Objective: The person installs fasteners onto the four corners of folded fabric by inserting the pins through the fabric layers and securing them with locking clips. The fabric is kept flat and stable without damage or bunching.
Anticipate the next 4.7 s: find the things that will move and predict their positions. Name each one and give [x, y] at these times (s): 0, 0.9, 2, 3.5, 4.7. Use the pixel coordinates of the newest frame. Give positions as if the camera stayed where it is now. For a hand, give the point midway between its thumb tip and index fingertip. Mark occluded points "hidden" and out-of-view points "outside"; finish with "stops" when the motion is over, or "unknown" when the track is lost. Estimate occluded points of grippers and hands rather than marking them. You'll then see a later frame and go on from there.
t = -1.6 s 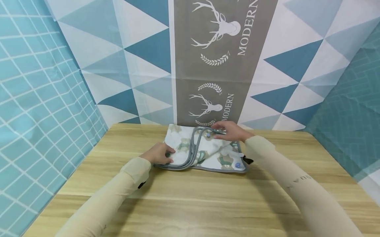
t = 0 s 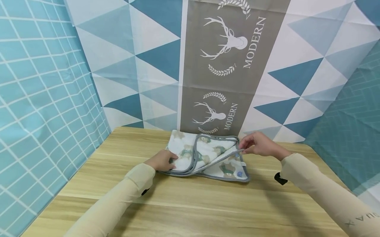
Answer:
right hand: [239, 153] [223, 143] [203, 140] [242, 172] [202, 137]

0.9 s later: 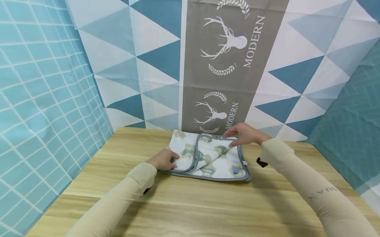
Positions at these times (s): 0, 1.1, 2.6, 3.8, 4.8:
right hand: [224, 143] [204, 139] [243, 171] [203, 136] [212, 134]

